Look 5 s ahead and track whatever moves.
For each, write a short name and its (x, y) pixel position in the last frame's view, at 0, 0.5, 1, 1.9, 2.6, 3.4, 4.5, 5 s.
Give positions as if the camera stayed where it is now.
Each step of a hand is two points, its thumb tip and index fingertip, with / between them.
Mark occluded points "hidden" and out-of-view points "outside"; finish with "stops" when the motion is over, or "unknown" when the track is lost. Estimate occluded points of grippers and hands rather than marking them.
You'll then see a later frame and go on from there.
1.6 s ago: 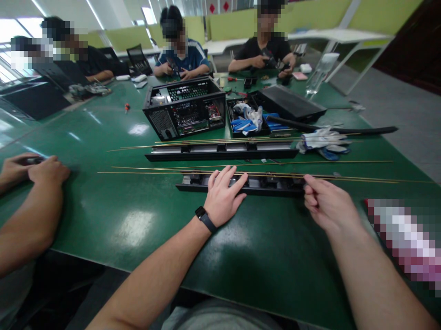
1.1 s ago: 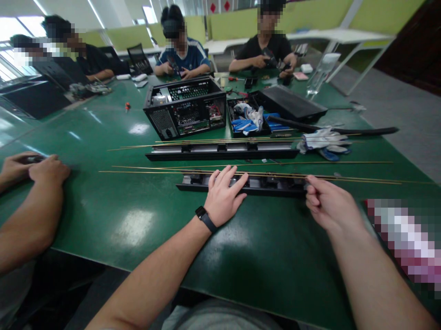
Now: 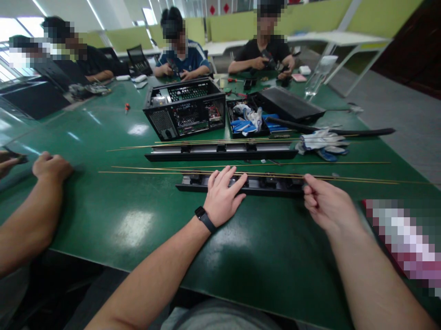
thin brass rod: (249, 176) (242, 175) (241, 175) (250, 176) (255, 176) (256, 175) (259, 176) (261, 176)

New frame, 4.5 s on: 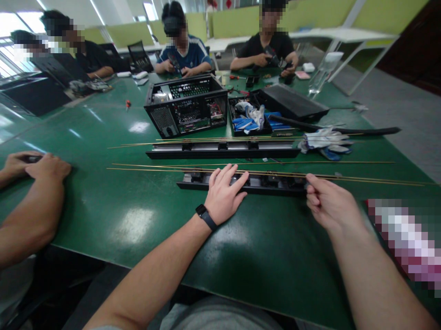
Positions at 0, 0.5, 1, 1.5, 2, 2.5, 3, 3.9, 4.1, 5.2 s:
thin brass rod: (260, 174) (263, 175) (264, 175) (264, 175) (265, 175) (267, 175) (268, 175) (270, 175) stops

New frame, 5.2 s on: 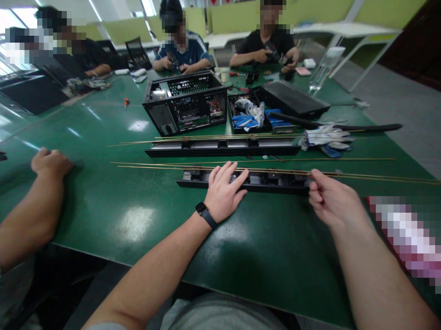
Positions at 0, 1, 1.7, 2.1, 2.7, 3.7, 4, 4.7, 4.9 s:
thin brass rod: (274, 173) (276, 173) (275, 172) (278, 173) (278, 173) (283, 173) (282, 173) (286, 174) (286, 174)
right hand: (302, 165)/(313, 176) (307, 174)/(316, 177) (298, 168)/(313, 178) (304, 172)/(315, 176) (299, 169)/(313, 178) (302, 166)/(314, 176) (297, 167)/(313, 179) (304, 170)/(314, 176) (306, 167)/(311, 175)

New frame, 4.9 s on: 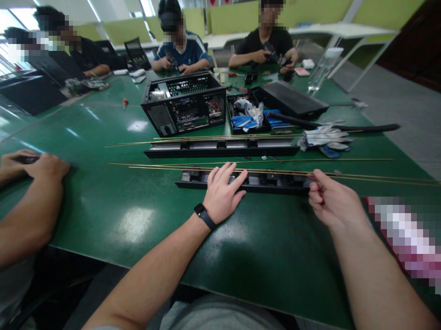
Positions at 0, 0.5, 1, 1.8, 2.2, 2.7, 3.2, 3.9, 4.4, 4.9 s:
thin brass rod: (285, 174) (286, 174) (288, 174) (291, 174) (293, 174) (294, 175) (296, 175) (299, 175) stops

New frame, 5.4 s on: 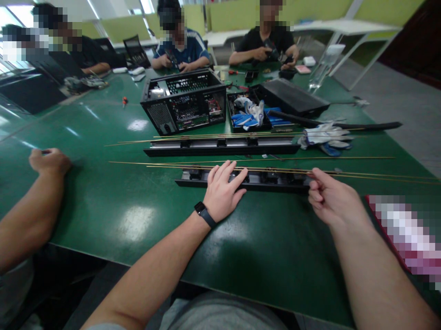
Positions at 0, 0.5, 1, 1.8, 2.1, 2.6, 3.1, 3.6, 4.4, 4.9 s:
thin brass rod: (305, 173) (307, 174) (309, 173) (313, 174) (314, 174) (315, 174) (318, 174) (318, 174) (321, 174) (324, 174)

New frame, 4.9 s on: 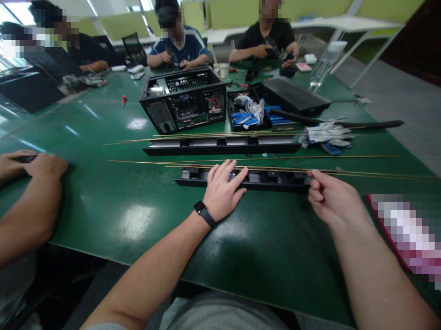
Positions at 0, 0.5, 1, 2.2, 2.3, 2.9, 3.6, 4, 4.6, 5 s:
thin brass rod: (325, 173) (328, 173) (329, 174) (336, 174) (336, 174) (343, 174) (346, 173) (347, 172) (347, 173) (350, 174)

